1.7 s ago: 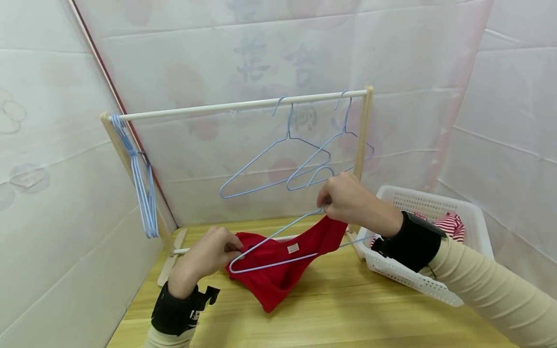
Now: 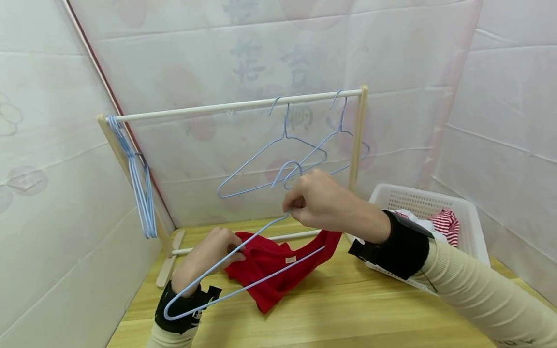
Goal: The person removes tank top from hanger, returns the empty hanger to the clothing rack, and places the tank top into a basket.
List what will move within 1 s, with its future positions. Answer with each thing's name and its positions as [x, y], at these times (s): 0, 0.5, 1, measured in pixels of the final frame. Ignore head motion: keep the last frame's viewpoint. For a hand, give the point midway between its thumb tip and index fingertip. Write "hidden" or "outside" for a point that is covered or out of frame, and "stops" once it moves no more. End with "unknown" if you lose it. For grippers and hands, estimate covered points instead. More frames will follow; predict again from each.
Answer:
light blue wire hanger: [277, 240] [261, 240] [249, 241]
right hand: [293, 213] [277, 214] [271, 209]

